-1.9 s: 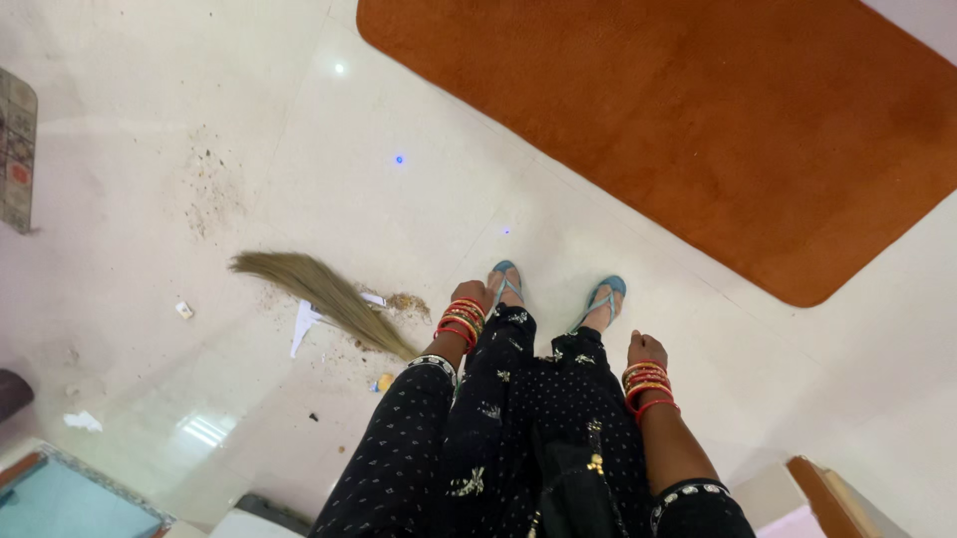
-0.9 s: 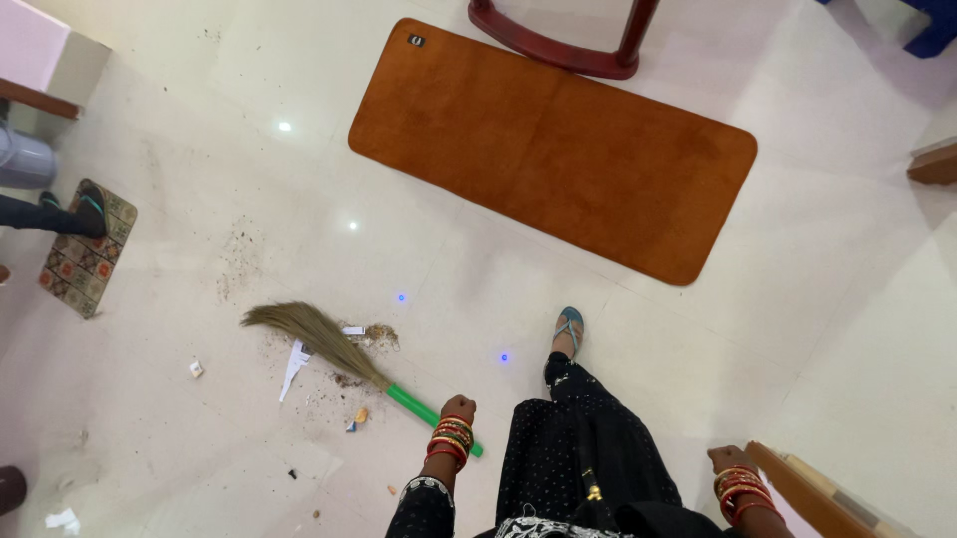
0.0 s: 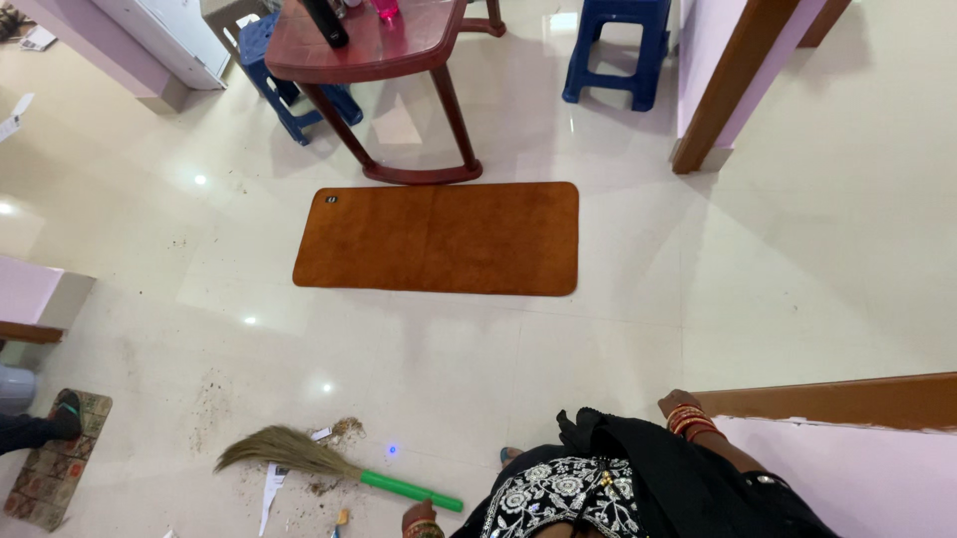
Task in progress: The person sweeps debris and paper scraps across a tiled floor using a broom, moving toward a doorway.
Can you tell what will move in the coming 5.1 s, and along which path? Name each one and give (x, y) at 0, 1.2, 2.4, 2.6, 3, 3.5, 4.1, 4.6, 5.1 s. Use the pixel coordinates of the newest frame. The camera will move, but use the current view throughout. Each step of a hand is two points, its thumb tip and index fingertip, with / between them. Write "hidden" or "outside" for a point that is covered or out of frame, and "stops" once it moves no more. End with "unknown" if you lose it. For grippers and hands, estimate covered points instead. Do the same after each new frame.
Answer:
grass broom with green handle: (351, 472) (351, 472) (351, 472) (351, 472) (351, 472) (352, 468) (419, 510) outside outside
left hand: (435, 476)/(438, 490) outside outside outside outside outside outside outside outside
right hand: (652, 390)/(661, 396) (671, 480)/(674, 484) outside outside (468, 522)/(471, 508) (424, 525)/(428, 514) outside outside outside

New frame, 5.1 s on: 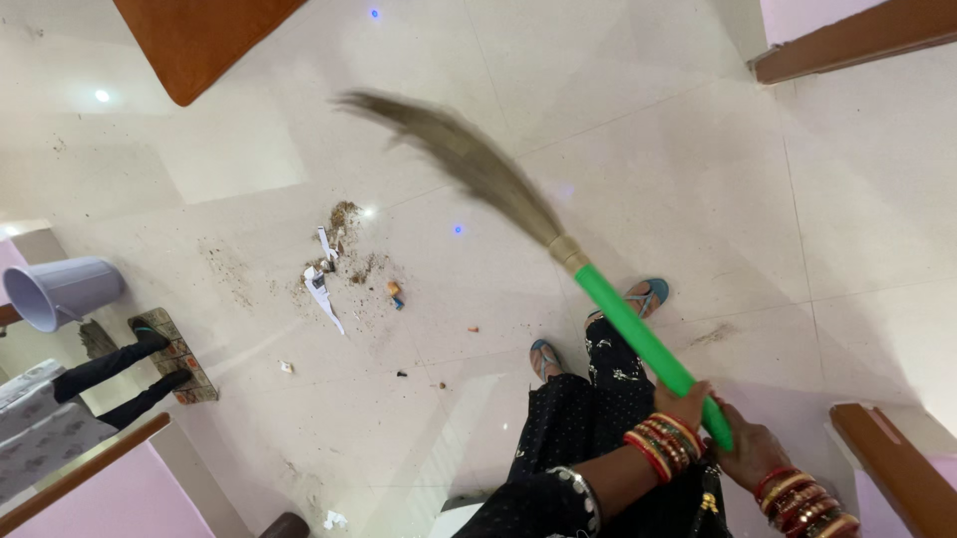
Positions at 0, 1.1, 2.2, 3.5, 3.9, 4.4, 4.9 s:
grass broom with green handle: (568, 256) outside (456, 99) (531, 89) (487, 237) (599, 180) (538, 12)
left hand: (707, 383)/(692, 374) (684, 60)/(682, 77) (551, 148)/(557, 157) (630, 241)/(607, 235) (594, 305)/(591, 307) (634, 315)/(616, 310) (546, 166)/(538, 160)
right hand: (713, 443)/(707, 396) (636, 116)/(651, 122) (550, 199)/(560, 151) (597, 296)/(615, 259) (585, 354)/(592, 350) (606, 370)/(611, 340) (504, 202)/(504, 202)

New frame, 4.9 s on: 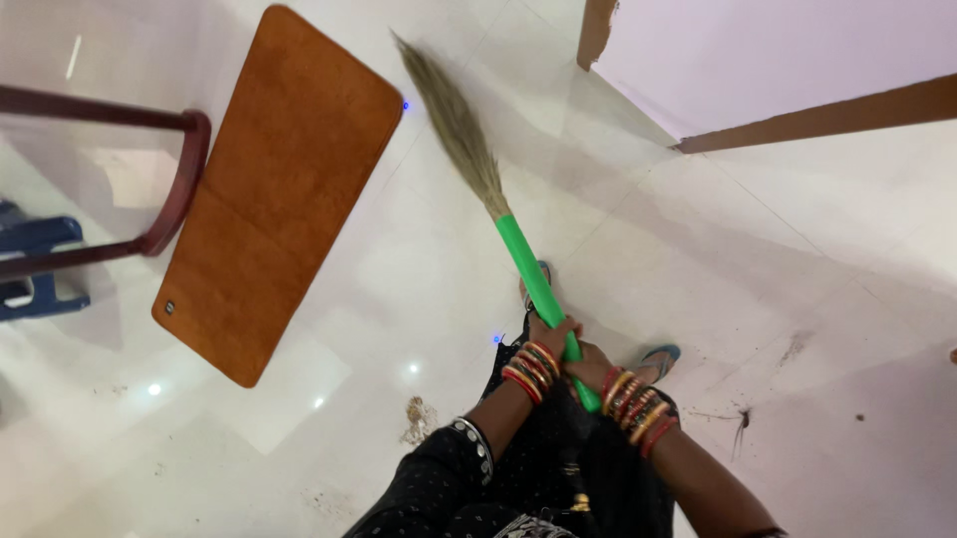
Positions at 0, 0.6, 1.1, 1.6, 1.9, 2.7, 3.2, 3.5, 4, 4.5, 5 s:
grass broom with green handle: (499, 209) (577, 308) (602, 368) (663, 318) (731, 224) (865, 192) (869, 292) outside outside outside (780, 413)
left hand: (574, 319)/(563, 314) (514, 402)/(510, 363) (464, 410)/(499, 367) (537, 333)/(568, 298) (574, 274)/(610, 228) (698, 257)/(736, 209) (737, 308)/(788, 266) (809, 211)/(848, 148) (953, 219)/outside (845, 284)/(890, 254) (708, 346)/(747, 340)
right hand: (560, 365)/(558, 363) (481, 412)/(478, 411) (418, 388)/(416, 386) (508, 308)/(499, 307) (535, 264)/(532, 262) (657, 247)/(646, 246) (692, 269)/(688, 253) (766, 205)/(754, 199) (948, 205)/(929, 200) (830, 262)/(826, 247) (684, 305)/(689, 286)

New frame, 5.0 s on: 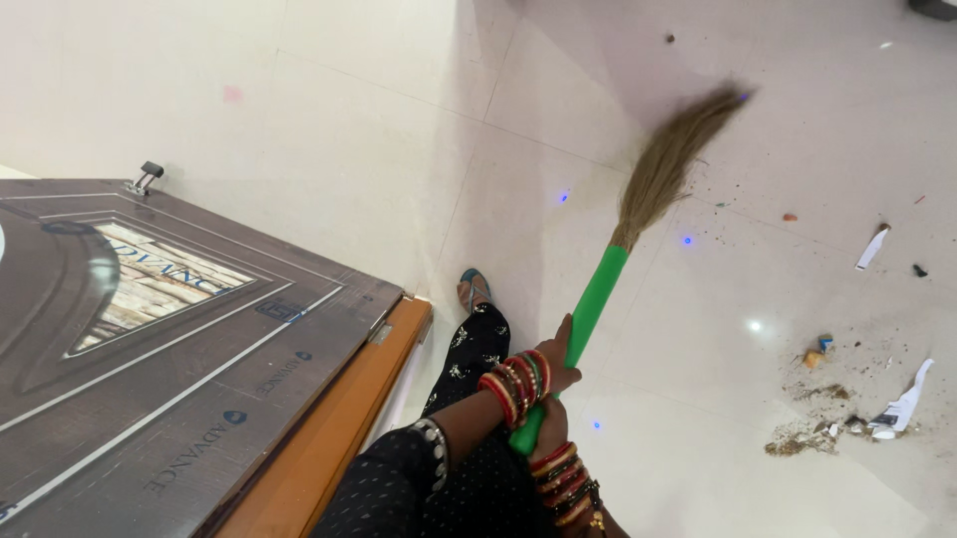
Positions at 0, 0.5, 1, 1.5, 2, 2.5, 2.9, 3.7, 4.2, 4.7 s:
grass broom with green handle: (624, 236) (613, 150) (579, 245) (694, 331) (605, 378) (659, 325) (634, 296) (561, 191) (592, 75) outside
left hand: (575, 373)/(559, 310) (591, 269)/(571, 220) (563, 397)/(534, 344) (665, 455)/(639, 399) (621, 514)/(584, 460) (637, 477)/(618, 419) (627, 425)/(599, 374) (575, 324)/(546, 279) (585, 235)/(552, 180) (608, 148)/(592, 67)
right hand: (547, 382)/(528, 388) (570, 287)/(557, 291) (539, 427)/(529, 429) (637, 461)/(625, 467) (593, 537)/(587, 537) (592, 498)/(585, 496) (602, 446)/(595, 450) (552, 355)/(547, 357) (562, 265)/(554, 271) (565, 179)/(551, 183)

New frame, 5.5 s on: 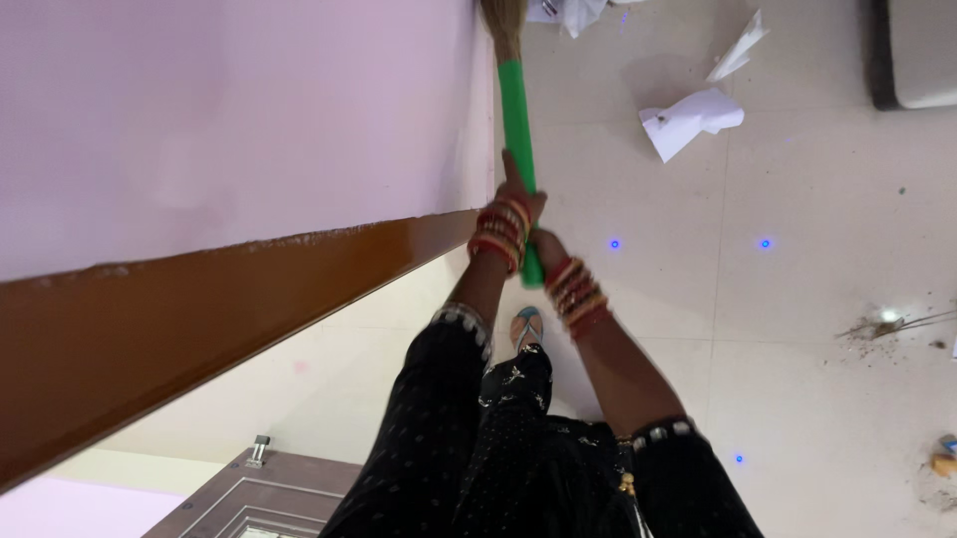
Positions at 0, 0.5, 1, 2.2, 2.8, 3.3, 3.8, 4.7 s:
grass broom with green handle: (508, 51) (532, 90) (550, 156) (918, 357) (654, 303) (620, 356) (711, 382) (540, 207)
flat printed paper sheet: hidden hidden (607, 74) (908, 301) stops
left hand: (542, 197)/(501, 154) (535, 258)/(504, 202) (526, 285)/(514, 247) (815, 478)/(808, 408) (648, 431)/(620, 379) (621, 524)/(596, 459) (659, 534)/(646, 460) (584, 344)/(541, 301)
right hand: (521, 229)/(505, 231) (514, 277)/(495, 269) (514, 303)/(496, 299) (760, 469)/(738, 451) (627, 457)/(613, 466) outside outside (568, 381)/(562, 388)

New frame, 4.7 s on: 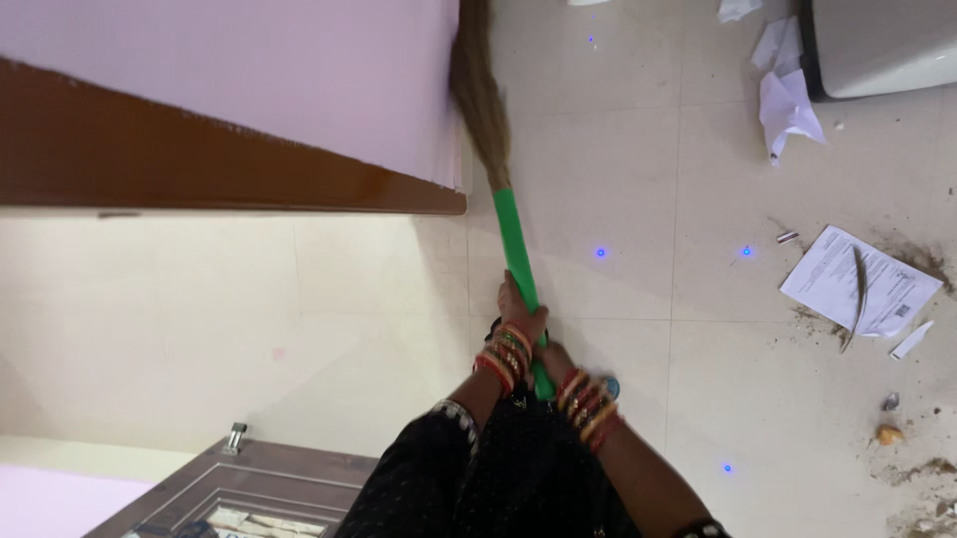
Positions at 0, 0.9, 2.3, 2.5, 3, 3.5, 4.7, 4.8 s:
grass broom with green handle: (499, 178) (482, 49) (650, 168) (640, 174) (694, 168) (767, 123) (787, 303) (800, 274)
large crumpled white paper: (788, 109) (788, 109) (806, 181) (802, 219) (802, 219) (802, 219) (822, 309) (803, 310)
left hand: (541, 306)/(501, 267) (521, 185)/(485, 148) (556, 309)/(567, 244) (576, 299)/(572, 242) (603, 327)/(605, 257) (681, 233)/(691, 174) (663, 409)/(686, 346) (673, 383)/(697, 320)
right hand: (528, 342)/(523, 350) (509, 229)/(502, 234) (529, 303)/(512, 289) (565, 286)/(548, 275) (569, 348)/(550, 324) (640, 247)/(625, 236) (613, 407)/(597, 384) (628, 384)/(613, 361)

